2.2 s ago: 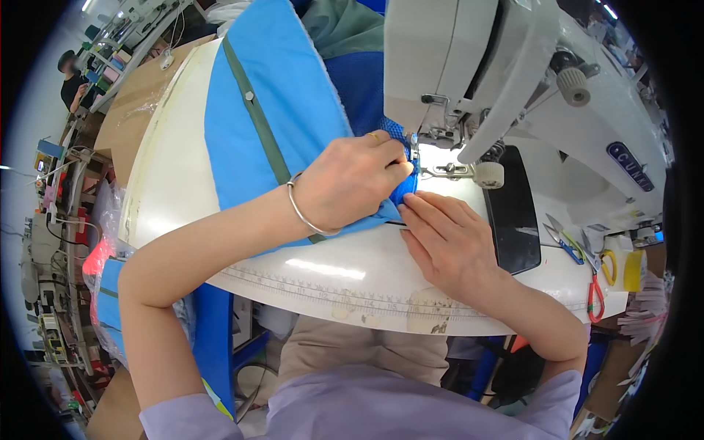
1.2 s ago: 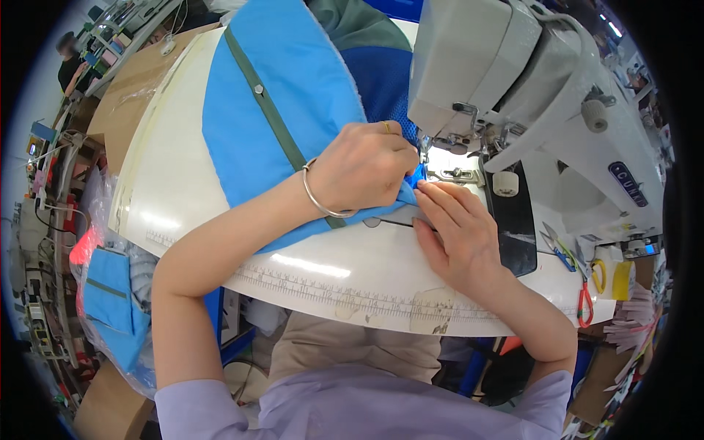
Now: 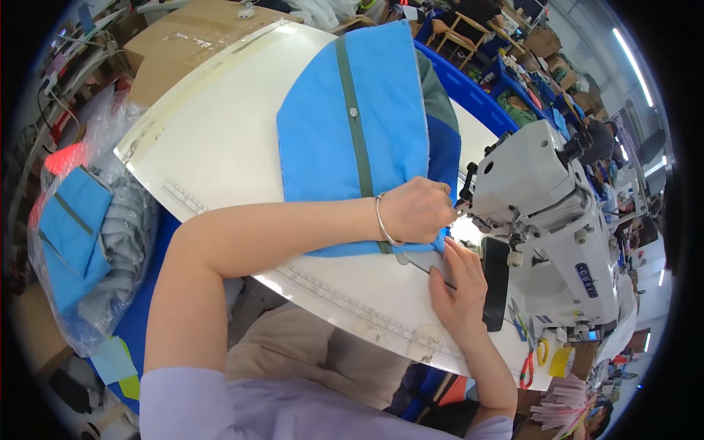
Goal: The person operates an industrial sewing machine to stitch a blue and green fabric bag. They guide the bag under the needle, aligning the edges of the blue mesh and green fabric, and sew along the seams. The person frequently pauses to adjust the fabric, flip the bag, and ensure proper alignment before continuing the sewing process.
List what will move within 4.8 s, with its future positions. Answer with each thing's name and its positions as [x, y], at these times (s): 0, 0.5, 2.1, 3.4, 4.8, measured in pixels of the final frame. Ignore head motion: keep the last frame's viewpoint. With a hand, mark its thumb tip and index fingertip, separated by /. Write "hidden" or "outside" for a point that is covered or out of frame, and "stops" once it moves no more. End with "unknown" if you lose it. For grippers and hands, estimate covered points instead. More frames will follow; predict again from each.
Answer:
blue and green fabric bag: [368, 132] [311, 100] [259, 93] [336, 100] hidden
left hand: [436, 222]/[432, 221] [409, 212]/[395, 193] [130, 87]/[142, 88] [249, 111]/[248, 88] unknown
right hand: [436, 271]/[446, 243] [453, 259]/[451, 240] [441, 254]/[441, 239] [442, 254]/[441, 239] [453, 250]/[451, 232]

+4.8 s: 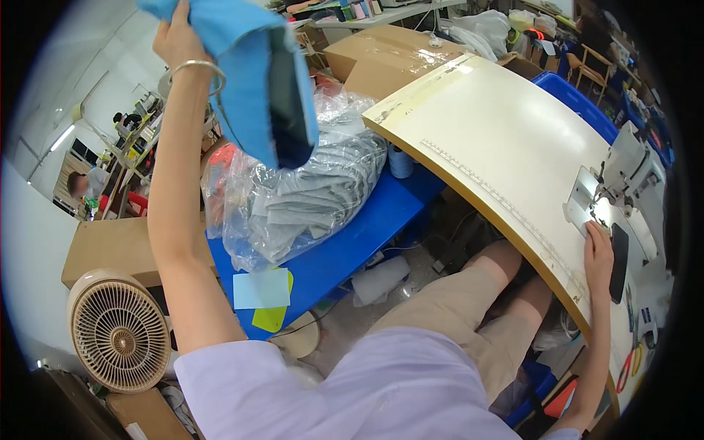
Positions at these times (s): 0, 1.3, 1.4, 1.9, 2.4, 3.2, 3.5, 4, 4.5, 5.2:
blue and green fabric bag: [255, 77] [533, 213] [544, 205] [535, 165] [543, 213] [568, 200] [558, 201] [532, 212] [531, 222] [534, 227]
left hand: [180, 2]/[184, 2] [525, 190]/[524, 167] [515, 164]/[507, 159] [394, 49]/[397, 43] [542, 230]/[564, 211] [577, 219]/[568, 191] [578, 221]/[569, 191] [486, 309]/[517, 296] [471, 309]/[508, 294] [468, 302]/[477, 292]
right hand: [592, 238]/[591, 224] [470, 280]/[475, 302] [481, 291]/[493, 305] [486, 268]/[499, 238] [488, 283]/[482, 278] [519, 269]/[495, 266] [517, 279]/[496, 278] [515, 299]/[496, 315] [506, 330]/[498, 293] [494, 313]/[507, 286]

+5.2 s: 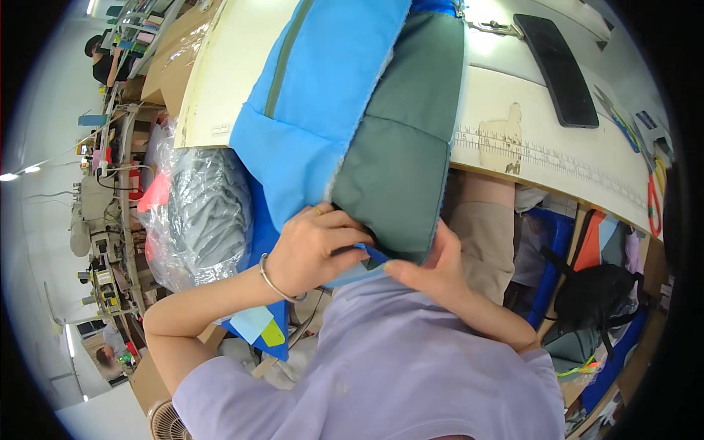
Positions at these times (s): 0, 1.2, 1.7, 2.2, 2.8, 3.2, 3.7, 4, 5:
blue and green fabric bag: [352, 132] [366, 74] [361, 74] [365, 32] [364, 79] [366, 81] [356, 92] [358, 101] [359, 86]
left hand: [360, 254]/[364, 237] [433, 28]/[432, 23] [454, 50]/[435, 66] [449, 83]/[450, 71] [438, 34]/[438, 28] [439, 46]/[442, 35] [443, 39]/[448, 30] [438, 42]/[443, 32] [432, 43]/[447, 33]
right hand: [384, 265]/[391, 212] [488, 130]/[493, 100] [461, 74]/[465, 50] [467, 78]/[471, 72] [460, 142]/[471, 121] [465, 127]/[470, 106] [467, 114]/[454, 80] [467, 112]/[455, 78] [468, 109]/[458, 87]

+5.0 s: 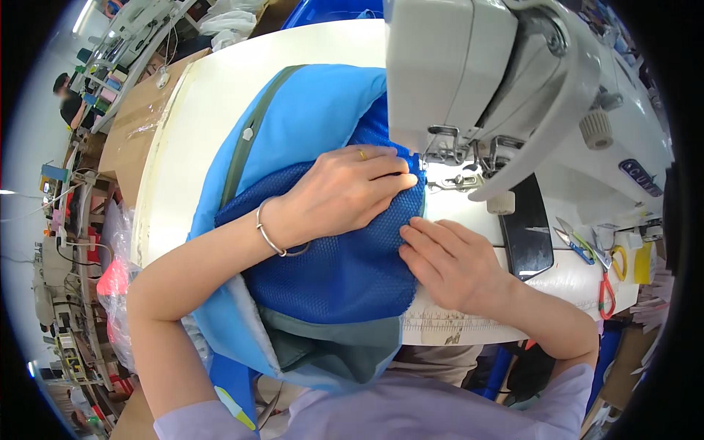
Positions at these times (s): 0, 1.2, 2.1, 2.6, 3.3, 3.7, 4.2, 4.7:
blue and green fabric bag: [308, 253] [313, 246] [314, 229] [321, 233] [328, 217] [315, 275] [313, 242] [312, 243]
left hand: [387, 194]/[405, 184] [380, 173]/[401, 154] [363, 276]/[395, 272] [366, 278]/[389, 272] [369, 263]/[399, 265] [389, 232]/[395, 232] [363, 311]/[373, 315] [393, 291]/[390, 275]
right hand: [417, 269]/[409, 250] [426, 272]/[417, 241] [325, 383]/[338, 387] [357, 413]/[372, 397] [403, 305]/[401, 289] [396, 336]/[399, 321] [390, 352]/[388, 336] [385, 359]/[384, 341]

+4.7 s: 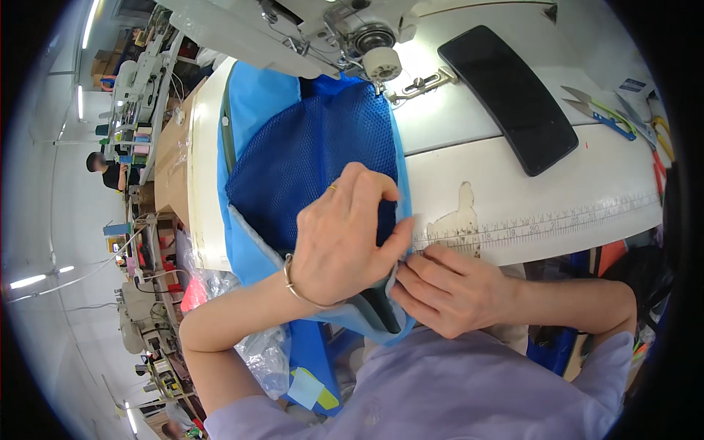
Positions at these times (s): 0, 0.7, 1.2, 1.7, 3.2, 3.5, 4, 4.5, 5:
blue and green fabric bag: [303, 192] [311, 202] [313, 195] [313, 191] [309, 176] [345, 190] [296, 194] [272, 186] [284, 189]
left hand: [399, 220]/[384, 202] [406, 229]/[388, 229] [404, 234]/[386, 234] [391, 231]/[379, 235] [382, 182]/[381, 197] [329, 178]/[330, 158] [286, 112]/[270, 78] [373, 166]/[376, 120] [382, 174]/[391, 133]
right hand: [415, 300]/[407, 278] [441, 256]/[425, 235] [426, 195]/[407, 177] [432, 214]/[417, 203] [432, 202]/[417, 184] [446, 206]/[434, 188] [403, 226]/[403, 204] [403, 226]/[396, 198] [429, 224]/[410, 196]

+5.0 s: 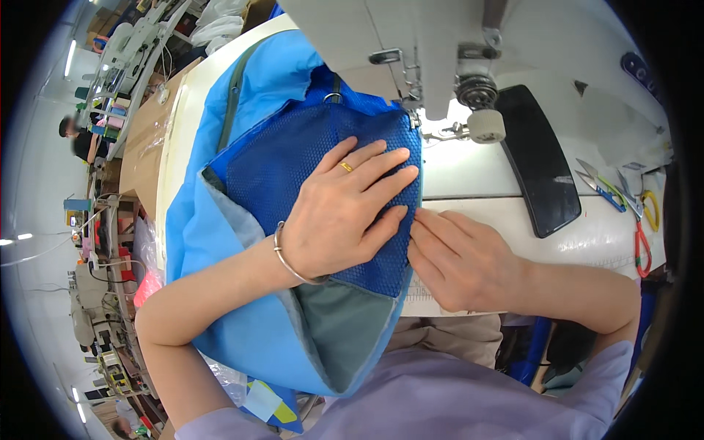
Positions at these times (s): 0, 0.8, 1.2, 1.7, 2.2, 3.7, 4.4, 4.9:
blue and green fabric bag: [284, 209] [290, 206] [290, 208] [285, 193] [304, 216] [281, 185] [283, 195] [286, 198]
left hand: [394, 209]/[414, 170] [387, 222]/[414, 183] [371, 249]/[408, 218] [372, 202]/[416, 183] [355, 152]/[408, 141] [377, 189]/[383, 168] [386, 187]/[395, 174] [379, 203]/[401, 180]
right hand: [432, 266]/[420, 237] [438, 274]/[430, 251] [441, 272]/[443, 262] [443, 240]/[440, 226] [437, 202]/[425, 176] [419, 274]/[417, 260] [423, 278]/[414, 259] [427, 276]/[434, 271]

